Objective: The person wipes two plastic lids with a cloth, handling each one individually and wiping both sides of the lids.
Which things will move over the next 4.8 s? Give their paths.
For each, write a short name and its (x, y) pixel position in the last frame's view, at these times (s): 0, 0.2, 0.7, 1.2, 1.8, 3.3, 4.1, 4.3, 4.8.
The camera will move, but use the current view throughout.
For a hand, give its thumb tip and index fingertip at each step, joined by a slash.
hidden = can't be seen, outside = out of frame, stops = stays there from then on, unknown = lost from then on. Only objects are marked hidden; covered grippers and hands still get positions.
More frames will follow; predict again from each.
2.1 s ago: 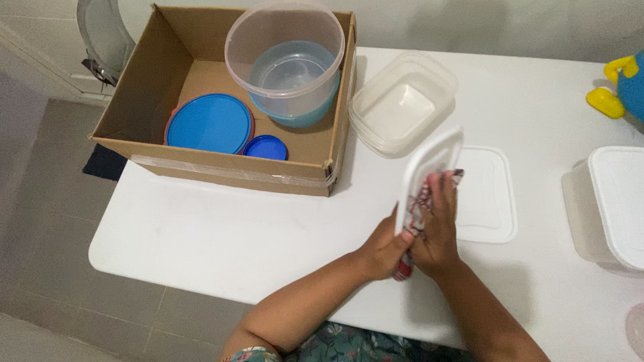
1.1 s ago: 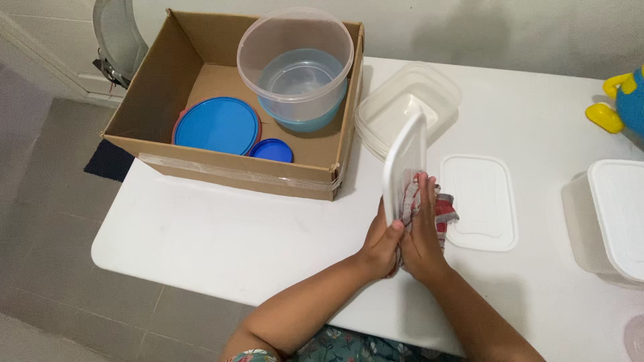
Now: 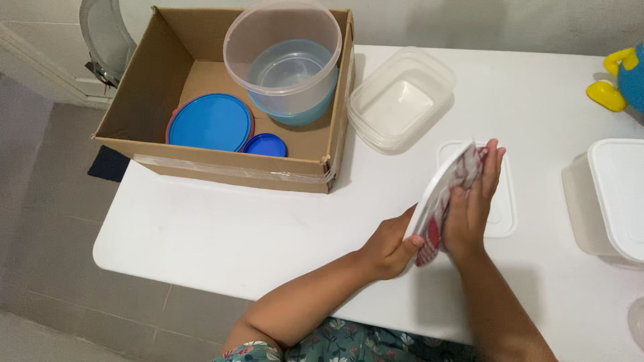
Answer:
white rectangular plastic lid: (439, 197) (434, 197) (433, 202) (358, 155) (424, 175) (431, 180) (401, 183) (386, 184) (385, 181)
red and grey striped cloth: (447, 201) (447, 201) (448, 203) (406, 210) (414, 230) (457, 207) (397, 227) (372, 238) (359, 250)
left hand: (421, 234)/(430, 202) (414, 224)/(428, 200) (413, 233)/(429, 218) (346, 192)/(360, 174) (393, 210)/(407, 186) (392, 205)/(381, 168) (375, 223)/(413, 180) (336, 190)/(409, 186) (336, 181)/(408, 170)
right hand: (459, 183)/(477, 146) (459, 180)/(469, 147) (457, 188)/(470, 150) (410, 200)/(413, 180) (418, 212)/(405, 190) (481, 171)/(481, 149) (406, 216)/(407, 182) (382, 232)/(369, 214) (370, 259)/(362, 244)

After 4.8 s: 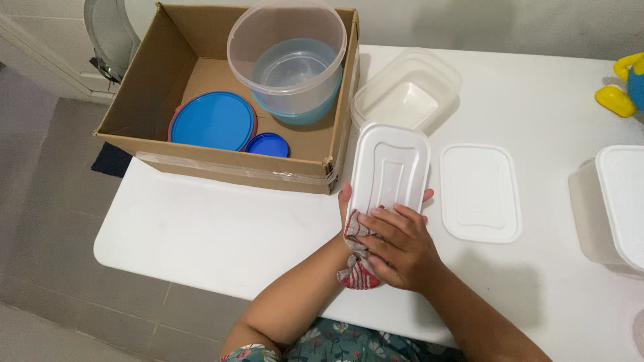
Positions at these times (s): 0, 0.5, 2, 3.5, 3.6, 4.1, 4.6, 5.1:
white rectangular plastic lid: (388, 181) (413, 212) (405, 208) (404, 206) (406, 208) (406, 196) (394, 195) (414, 196)
red and grey striped cloth: (360, 249) (428, 217) (420, 216) (419, 216) (421, 214) (400, 230) (405, 222) (398, 240)
left hand: (339, 179)/(412, 170) (391, 214)/(438, 221) (378, 200)/(429, 199) (378, 199)/(426, 186) (383, 202)/(434, 192) (369, 198)/(419, 189) (358, 202)/(412, 179) (379, 220)/(420, 203)
right hand: (372, 258)/(363, 243) (438, 196)/(453, 158) (425, 197)/(442, 157) (413, 202)/(430, 162) (420, 201)/(439, 164) (379, 240)/(392, 190) (389, 219)/(411, 173) (383, 256)/(396, 205)

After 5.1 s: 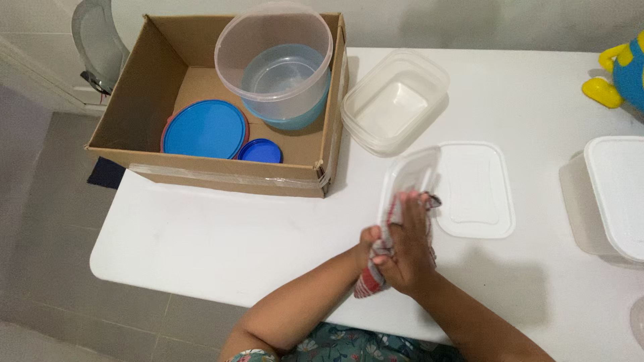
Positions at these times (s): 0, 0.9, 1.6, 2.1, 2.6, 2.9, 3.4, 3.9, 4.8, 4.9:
white rectangular plastic lid: (409, 196) (395, 189) (408, 220) (417, 229) (407, 214) (388, 195) (361, 193) (409, 227) (426, 247) (426, 241)
red and grey striped cloth: (392, 241) (387, 245) (428, 222) (432, 217) (419, 229) (404, 237) (415, 225) (432, 198) (443, 189) (443, 186)
left hand: (374, 221)/(415, 203) (364, 215)/(406, 197) (382, 232)/(436, 221) (399, 239)/(443, 218) (374, 206)/(429, 206) (338, 197)/(393, 191) (305, 192)/(362, 150) (382, 235)/(430, 211) (412, 259)/(441, 236) (406, 253)/(435, 236)
right hand: (378, 257)/(389, 206) (369, 269)/(371, 222) (430, 200)/(451, 164) (433, 203)/(443, 174) (391, 240)/(390, 222) (367, 276)/(363, 265) (404, 239)/(408, 237) (431, 203)/(450, 162) (463, 182)/(463, 176) (472, 177)/(471, 175)

